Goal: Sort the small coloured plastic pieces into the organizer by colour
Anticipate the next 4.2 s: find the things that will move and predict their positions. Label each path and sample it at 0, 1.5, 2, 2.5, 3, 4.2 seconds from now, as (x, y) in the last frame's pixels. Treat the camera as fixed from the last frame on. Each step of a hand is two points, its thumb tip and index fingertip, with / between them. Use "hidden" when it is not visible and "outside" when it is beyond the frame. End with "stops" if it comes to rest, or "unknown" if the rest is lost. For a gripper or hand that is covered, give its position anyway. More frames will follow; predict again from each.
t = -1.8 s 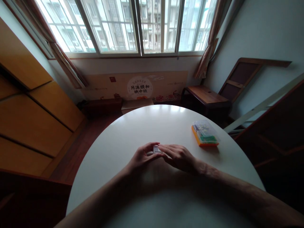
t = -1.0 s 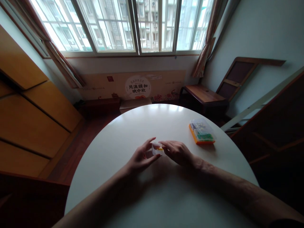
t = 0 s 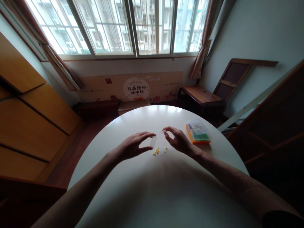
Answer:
small clear plastic box: (156, 140) (128, 137) (136, 135) stops
clear plastic box for pale yellow pieces: (195, 125) (191, 123) (169, 141) (156, 144) (154, 143) (154, 142)
left hand: (152, 149)/(156, 137) (129, 143)/(124, 137) (138, 139)/(130, 128) (158, 150)/(157, 144) (157, 150)/(157, 142) (157, 150)/(155, 142)
right hand: (166, 134)/(162, 132) (189, 126)/(189, 115) (169, 147)/(165, 137) (159, 151)/(154, 141) (159, 149)/(151, 140) (159, 145)/(153, 139)

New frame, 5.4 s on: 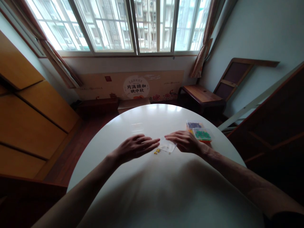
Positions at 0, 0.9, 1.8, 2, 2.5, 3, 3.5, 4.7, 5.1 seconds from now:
clear plastic box for pale yellow pieces: (165, 145) (153, 130) (153, 133) stops
clear plastic box for brown pieces: (194, 125) (194, 125) (194, 125) (194, 124) (193, 123) (181, 122) (155, 146) (155, 145) (159, 152)
brown plastic pieces: (194, 125) (194, 125) (194, 125) (193, 124) (193, 123) (181, 122) (156, 147) (153, 148) (157, 153)
left hand: (149, 148)/(159, 146) (144, 139)/(142, 130) (143, 137)/(143, 133) (144, 138)/(144, 134) (145, 139)/(145, 135) (148, 141)/(147, 136) (157, 155)/(155, 140) (149, 152)/(152, 140) (146, 151)/(156, 147)
right hand: (175, 141)/(165, 140) (161, 122)/(159, 120) (194, 123)/(193, 114) (194, 126)/(192, 119) (190, 127)/(191, 120) (180, 128)/(180, 118) (158, 155)/(152, 142) (164, 143)/(155, 140) (166, 149)/(158, 146)

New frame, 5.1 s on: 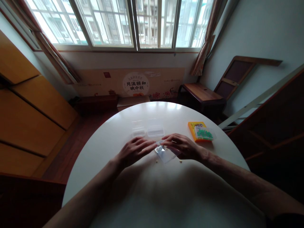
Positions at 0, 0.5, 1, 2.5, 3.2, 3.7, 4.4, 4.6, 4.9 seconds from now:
clear plastic box for brown pieces: (163, 151) (166, 158) (173, 127) (168, 131) stops
clear plastic box for green pieces: (204, 133) (204, 133) (204, 133) (204, 133) (204, 133) (197, 135) (160, 143) (158, 144) (158, 145)
brown plastic pieces: (159, 151) (165, 158) (163, 154) stops
green plastic pieces: (204, 134) (204, 134) (204, 134) (204, 134) (204, 133) (196, 135) (160, 145) (159, 146) (158, 147)
left hand: (149, 149)/(159, 146) (150, 150)/(161, 154) (152, 145)/(154, 132) (145, 135)/(147, 134) (144, 135)/(147, 132) (154, 142)/(155, 135) (156, 151)/(155, 136) (157, 153)/(157, 138) (157, 153)/(157, 138)
right hand: (169, 148)/(161, 145) (172, 152)/(163, 151) (180, 120)/(174, 118) (168, 133)/(165, 134) (198, 138)/(196, 126) (192, 141)/(189, 128) (160, 152)/(153, 138) (159, 153)/(152, 139) (158, 153)/(151, 141)

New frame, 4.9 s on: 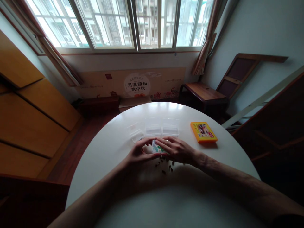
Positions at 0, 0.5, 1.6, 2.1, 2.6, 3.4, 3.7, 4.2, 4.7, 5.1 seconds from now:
clear plastic box for green pieces: (161, 147) (160, 147) (160, 143) (164, 153) (168, 159) (188, 125) (187, 126) (181, 129) (185, 122) (185, 122)
green plastic pieces: (161, 149) (161, 151) (159, 145) (163, 151) (165, 154) (165, 150) stops
left hand: (160, 155)/(160, 140) (160, 156)/(159, 140) (155, 149)/(156, 136) (152, 150)/(162, 146) (152, 153)/(164, 154) (154, 145)/(154, 134) (153, 145)/(153, 135) (150, 143)/(149, 137) (150, 140)/(151, 134) (147, 136)/(149, 133)
right hand: (161, 155)/(154, 143) (163, 150)/(155, 140) (168, 145)/(161, 138) (174, 153)/(165, 149) (177, 160)/(168, 157) (193, 119)/(191, 119) (192, 119)/(192, 121) (185, 122)/(184, 123) (184, 122)/(183, 116) (168, 133)/(168, 130)

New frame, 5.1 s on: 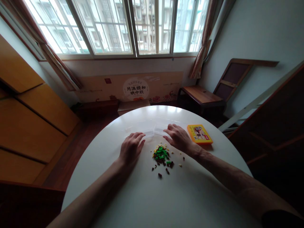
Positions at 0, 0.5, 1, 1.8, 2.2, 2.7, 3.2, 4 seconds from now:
orange plastic case: (199, 135) (199, 135) (199, 135) (199, 135) (199, 135) (199, 135) (198, 134) (172, 156)
left hand: (143, 140)/(146, 136) (141, 139)/(145, 138) (140, 139)/(144, 137) (138, 140)/(139, 141) (137, 140)/(138, 140) (138, 139)/(139, 141) (141, 138)/(139, 136) (161, 169)/(160, 140)
right hand: (164, 136)/(164, 134) (168, 135)/(167, 137) (168, 134)/(166, 135) (171, 135)/(167, 135) (171, 134)/(165, 133) (169, 134)/(168, 135) (188, 138)/(196, 127) (182, 169)/(168, 151)

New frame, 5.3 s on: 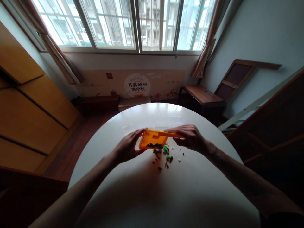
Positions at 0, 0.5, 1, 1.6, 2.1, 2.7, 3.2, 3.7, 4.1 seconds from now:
orange plastic case: (157, 139) (165, 142) (166, 146) (177, 139) (204, 136) (196, 134) stops
brown plastic pieces: (160, 158) (160, 158) (160, 158) (160, 158) (160, 158) (160, 158) (160, 158) (166, 153) (165, 155)
green plastic pieces: (166, 151) (166, 151) (166, 151) (166, 151) (166, 151) (166, 151) (166, 151) (168, 141) (166, 140)
blue plastic pieces: (155, 146) (157, 150) (158, 148) (159, 146) (159, 146) (159, 146) (159, 146) (163, 147) (161, 147)
left hand: (147, 147)/(147, 129) (145, 145)/(153, 140) (142, 145)/(155, 145) (168, 155)/(164, 128) (151, 137)/(150, 129) (139, 137)/(138, 135) (155, 163)/(157, 137) (166, 165)/(168, 135) (159, 169)/(163, 134)
right hand: (173, 139)/(166, 133) (185, 153)/(174, 141) (187, 157)/(175, 144) (194, 128)/(192, 129) (216, 121)/(213, 126) (203, 121)/(203, 124) (197, 144)/(194, 137) (169, 166)/(168, 136) (166, 168)/(163, 135)

